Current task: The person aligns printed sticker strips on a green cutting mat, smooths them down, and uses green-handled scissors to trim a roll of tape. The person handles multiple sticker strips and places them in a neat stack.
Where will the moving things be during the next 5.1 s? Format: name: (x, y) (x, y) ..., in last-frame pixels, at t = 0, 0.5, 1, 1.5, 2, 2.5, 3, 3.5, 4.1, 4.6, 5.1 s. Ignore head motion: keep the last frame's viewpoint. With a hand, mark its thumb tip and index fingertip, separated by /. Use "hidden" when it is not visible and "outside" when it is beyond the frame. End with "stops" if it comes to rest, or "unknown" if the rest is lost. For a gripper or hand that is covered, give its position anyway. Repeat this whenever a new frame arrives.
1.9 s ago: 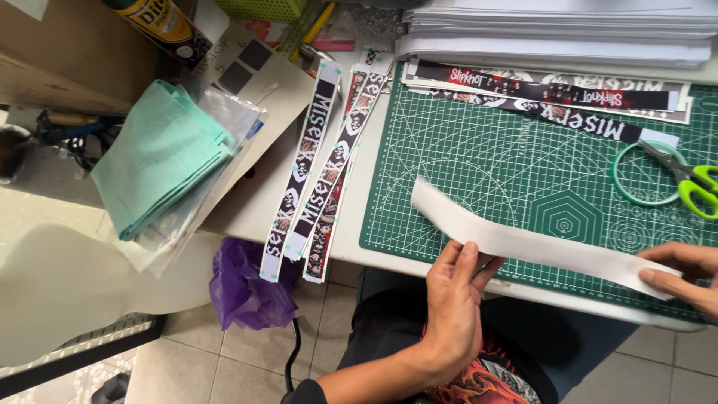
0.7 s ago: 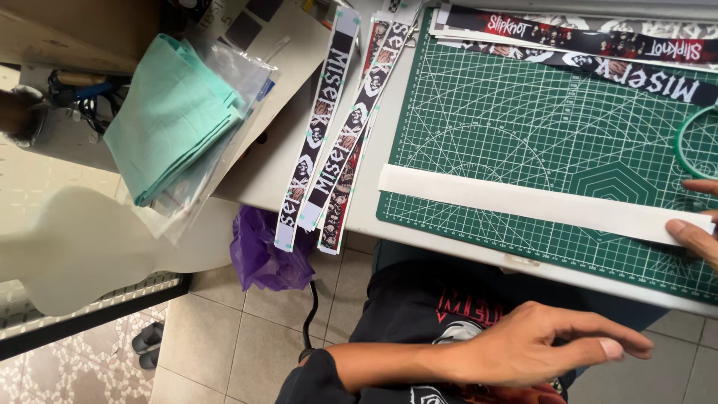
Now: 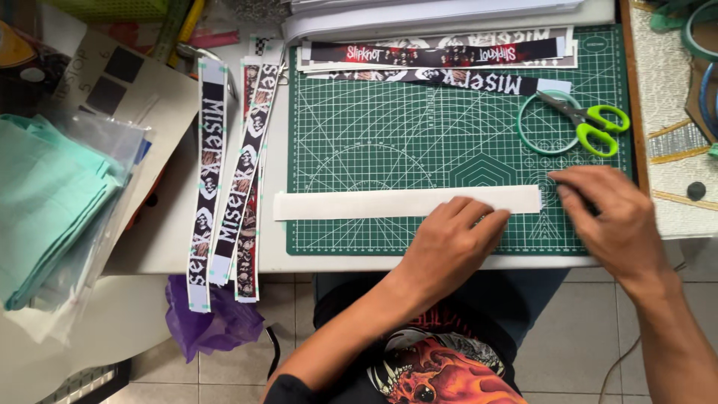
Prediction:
left hand: (499, 232)/(504, 215) (490, 225)/(510, 198) (499, 225)/(513, 199) (503, 223)/(517, 197) (505, 222)/(519, 195) (505, 223)/(521, 192) (505, 226)/(518, 195) (511, 235)/(514, 211) (519, 240)/(518, 213) stops
right hand: (561, 187)/(557, 172) (547, 202)/(530, 181) (551, 200)/(535, 185) (555, 196)/(542, 183) (561, 196)/(546, 180) (568, 210)/(544, 190) (574, 230)/(547, 198) (574, 260)/(553, 237) (546, 231)/(560, 186) (548, 221)/(560, 171) (544, 223)/(558, 167)

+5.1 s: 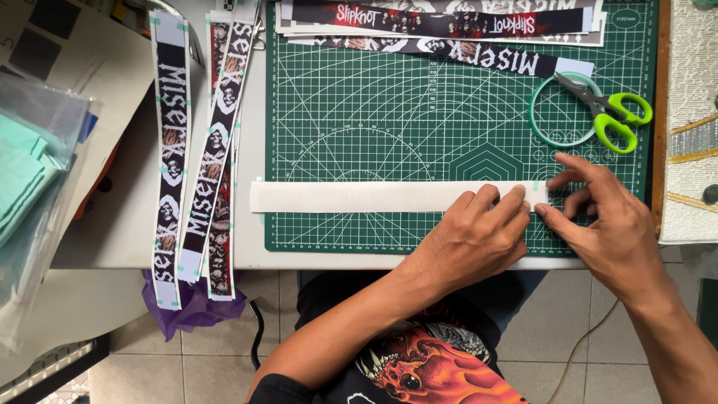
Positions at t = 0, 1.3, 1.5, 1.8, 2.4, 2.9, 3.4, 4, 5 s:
left hand: (515, 234)/(517, 206) (467, 228)/(447, 188) (474, 248)/(453, 193) (480, 252)/(455, 191) (480, 248)/(458, 191) (480, 246)/(458, 191) (481, 245)/(458, 193) (477, 246)/(457, 198) (475, 251)/(454, 201)
right hand: (540, 213)/(561, 154) (543, 195)/(559, 162) (513, 194)/(508, 162) (492, 196)/(475, 168) (487, 190)/(477, 167) (487, 187)/(471, 164) (491, 193)/(473, 165) (491, 230)/(458, 209) (493, 244)/(483, 221)

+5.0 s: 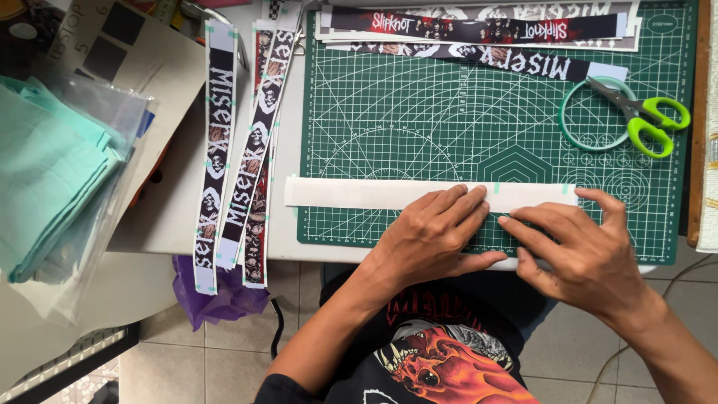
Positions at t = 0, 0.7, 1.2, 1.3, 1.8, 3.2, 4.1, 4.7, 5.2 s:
left hand: (500, 255)/(480, 204) (487, 234)/(483, 202) (488, 236)/(483, 206) (487, 236)/(482, 205) (489, 234)/(482, 202) (446, 221)/(437, 195) (447, 220)/(439, 195) (436, 220)/(436, 195) (444, 233)/(435, 210)
right hand: (519, 249)/(509, 225) (507, 219)/(510, 207) (501, 216)/(517, 185) (501, 212)/(519, 174) (504, 228)/(504, 201) (476, 198)/(463, 181) (484, 198)/(464, 178) (510, 213)/(475, 189) (481, 243)/(464, 223)

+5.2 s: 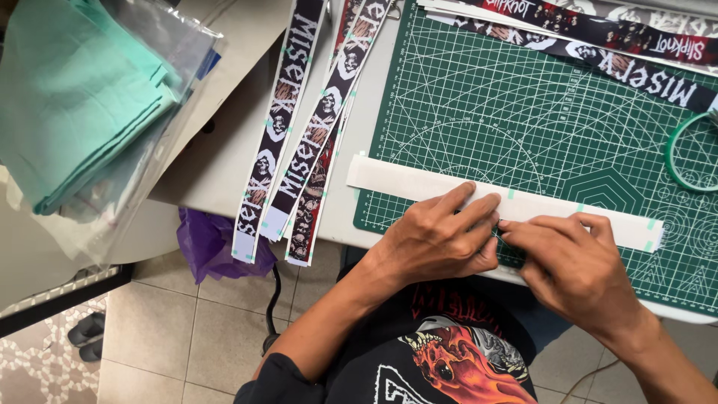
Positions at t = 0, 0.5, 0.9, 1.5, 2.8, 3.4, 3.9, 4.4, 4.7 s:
left hand: (492, 239)/(486, 213) (494, 240)/(492, 211) (495, 239)/(491, 210) (492, 237)/(489, 212) (387, 180)/(390, 163) (436, 230)/(425, 185) (438, 221)/(426, 184) stops
right hand: (522, 255)/(512, 233) (510, 230)/(520, 190) (510, 224)/(524, 179) (526, 214)/(527, 179) (478, 188)/(466, 165) (457, 193)/(444, 166) (454, 193)/(441, 170) (454, 187)/(437, 158) (454, 192)/(433, 162)

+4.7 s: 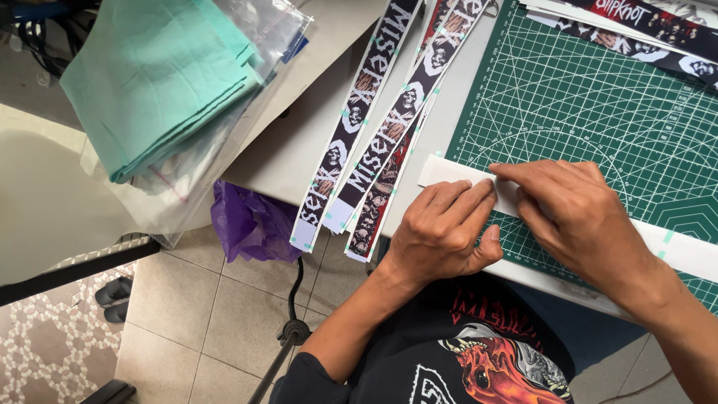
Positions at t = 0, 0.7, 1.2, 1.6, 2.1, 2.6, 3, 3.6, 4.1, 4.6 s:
white-backed sticker strip with green tape tabs: (577, 219) (577, 219) (571, 219) (602, 223) (665, 240) (660, 236) stops
left hand: (495, 225)/(487, 190) (455, 225)/(462, 191) (445, 218)/(452, 184) (438, 216)/(453, 182) (492, 244)/(518, 192) (517, 264)/(530, 207) (535, 274)/(538, 216) (545, 278)/(539, 218) (540, 282)/(536, 220) (542, 278)/(537, 224)
right hand: (515, 202)/(498, 168) (484, 233)/(475, 179) (617, 286)/(648, 260) (637, 286)/(672, 269) (586, 280)/(608, 249) (533, 254)/(538, 224) (552, 244)/(559, 229) (565, 234)/(571, 223) (561, 233)/(567, 221) (557, 227)/(564, 220)

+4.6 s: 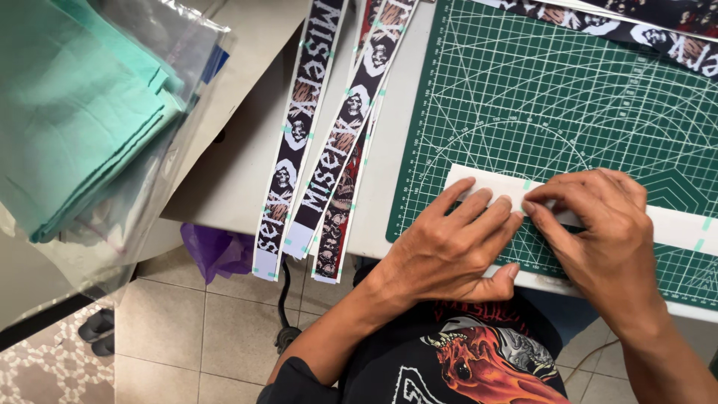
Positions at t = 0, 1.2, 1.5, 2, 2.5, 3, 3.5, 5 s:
left hand: (519, 268)/(508, 212) (460, 235)/(473, 192) (413, 184)/(418, 162) (439, 197)/(446, 164) (453, 198)/(459, 163) stops
right hand: (529, 209)/(535, 202) (474, 324)/(454, 290) (507, 223)/(500, 195) (476, 179)/(463, 149) (494, 179)/(478, 153) (500, 171)/(485, 142) (494, 181)/(480, 154) (504, 188)/(470, 155)

